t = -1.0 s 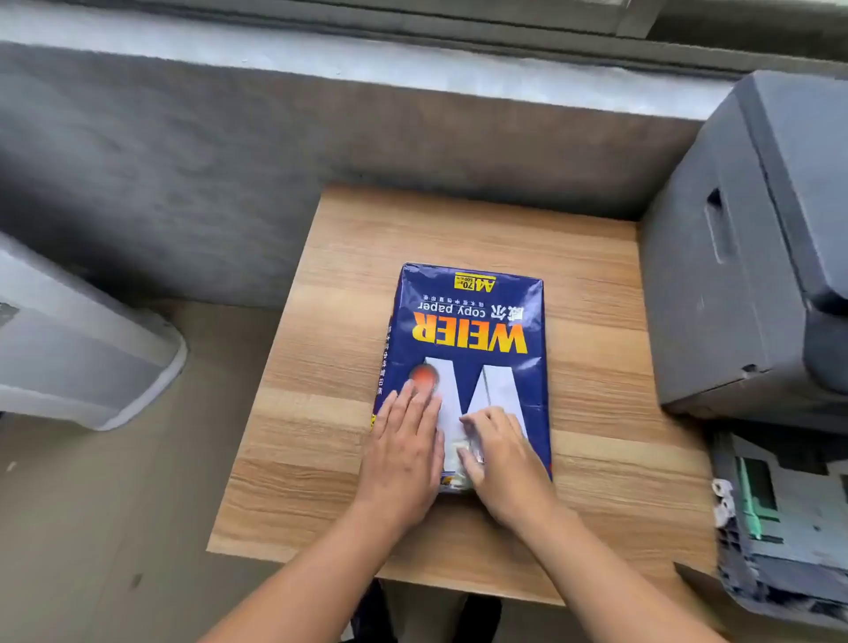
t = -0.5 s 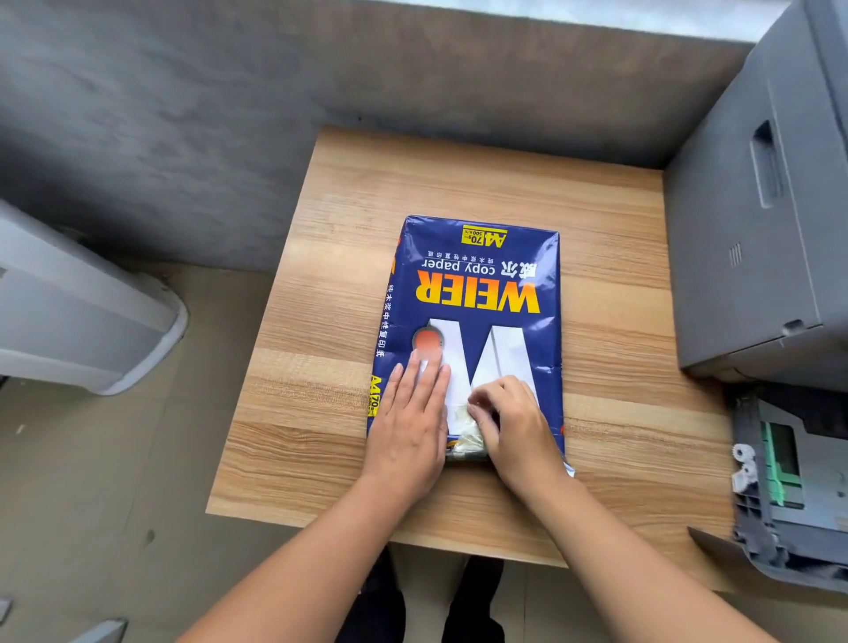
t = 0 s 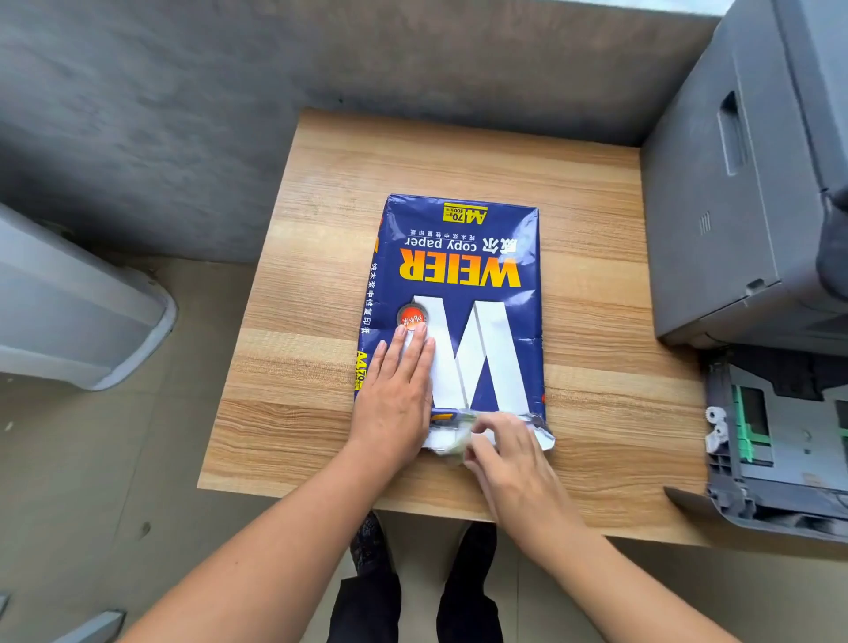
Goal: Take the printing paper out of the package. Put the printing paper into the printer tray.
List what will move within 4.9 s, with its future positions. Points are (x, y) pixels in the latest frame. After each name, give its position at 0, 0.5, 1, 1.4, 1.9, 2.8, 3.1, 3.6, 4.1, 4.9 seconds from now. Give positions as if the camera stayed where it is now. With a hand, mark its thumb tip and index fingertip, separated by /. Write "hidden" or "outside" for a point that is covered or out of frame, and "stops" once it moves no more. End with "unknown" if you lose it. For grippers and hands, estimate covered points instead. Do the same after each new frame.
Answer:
blue copy paper package: (454, 316) (455, 315) (455, 312) (450, 309) (451, 307) (449, 305) (455, 308) (457, 313) (455, 316) (440, 329)
stack of white printing paper: hidden hidden hidden hidden hidden (453, 478) (467, 530) (477, 522) (529, 642) outside
left hand: (426, 380)/(424, 337) (426, 379)/(425, 338) (428, 380)/(425, 338) (430, 378)/(422, 336) (429, 381)/(421, 339) (427, 380)/(421, 339) (434, 388)/(429, 348) (412, 440)/(402, 396) (389, 403)/(379, 377) outside/(839, 480)
right hand: (475, 458)/(480, 457) (473, 485)/(467, 458) (517, 421)/(527, 414) (514, 426)/(520, 411) (517, 411)/(527, 413) (513, 462)/(500, 455) (533, 539)/(513, 523) (538, 491)/(522, 468) outside/(585, 598) outside

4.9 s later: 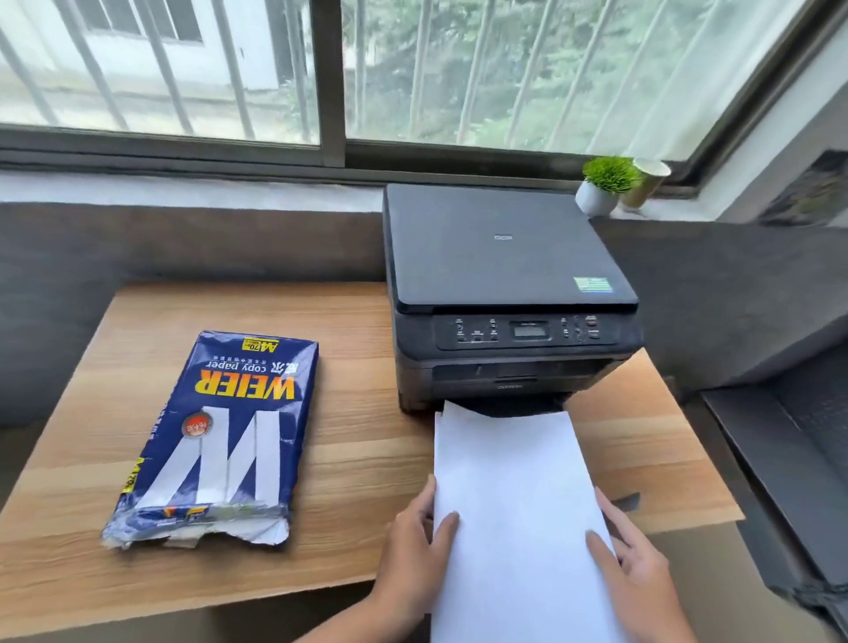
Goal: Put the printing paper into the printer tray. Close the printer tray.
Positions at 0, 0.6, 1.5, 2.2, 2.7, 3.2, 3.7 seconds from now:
stack of white printing paper: (519, 537) (545, 496) (529, 465) (506, 435) (511, 437) stops
left hand: (457, 516)/(444, 470) (486, 491)/(458, 465) (473, 469)/(456, 452) (472, 477)/(461, 458) (475, 469)/(458, 446) (480, 465)/(451, 442) (482, 467)/(458, 440)
right hand: (588, 540)/(590, 496) (588, 491)/(580, 455) (570, 458)/(568, 442) (541, 413)/(547, 420) (573, 456)/(572, 453) (567, 456)/(566, 454) (577, 451)/(579, 446)

